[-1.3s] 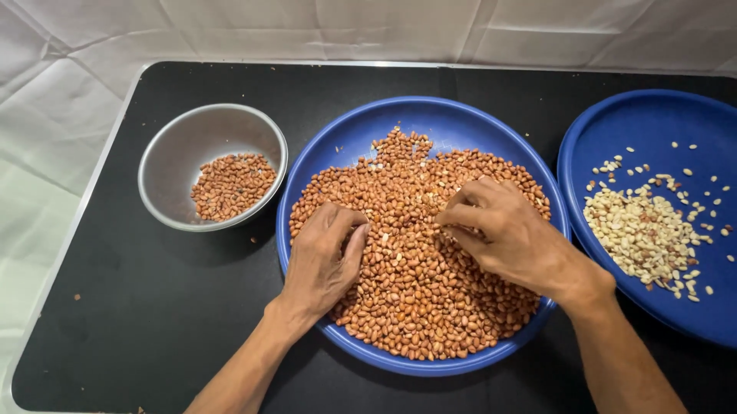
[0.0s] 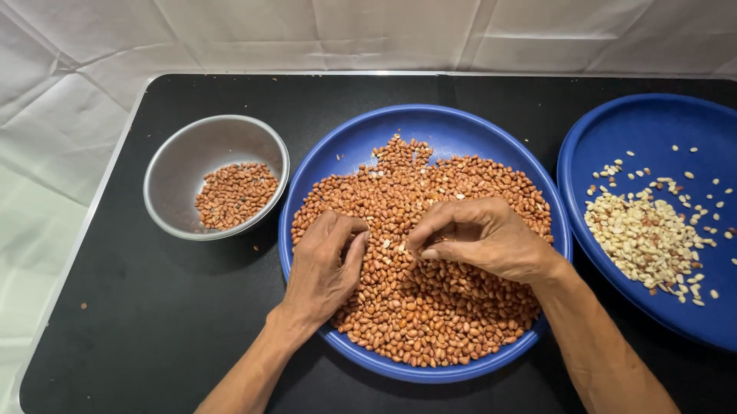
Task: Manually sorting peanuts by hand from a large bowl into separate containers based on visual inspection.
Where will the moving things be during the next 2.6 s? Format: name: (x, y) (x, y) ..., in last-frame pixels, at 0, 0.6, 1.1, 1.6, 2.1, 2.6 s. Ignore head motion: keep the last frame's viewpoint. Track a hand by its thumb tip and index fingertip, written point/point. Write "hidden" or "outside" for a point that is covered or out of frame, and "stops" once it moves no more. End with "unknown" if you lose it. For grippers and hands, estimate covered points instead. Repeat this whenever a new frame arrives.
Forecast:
right hand: (422, 258)/(408, 242) (401, 254)/(394, 246) (453, 222)/(438, 218) (531, 192)/(517, 171) (399, 250)/(383, 243) (602, 198)/(602, 182)

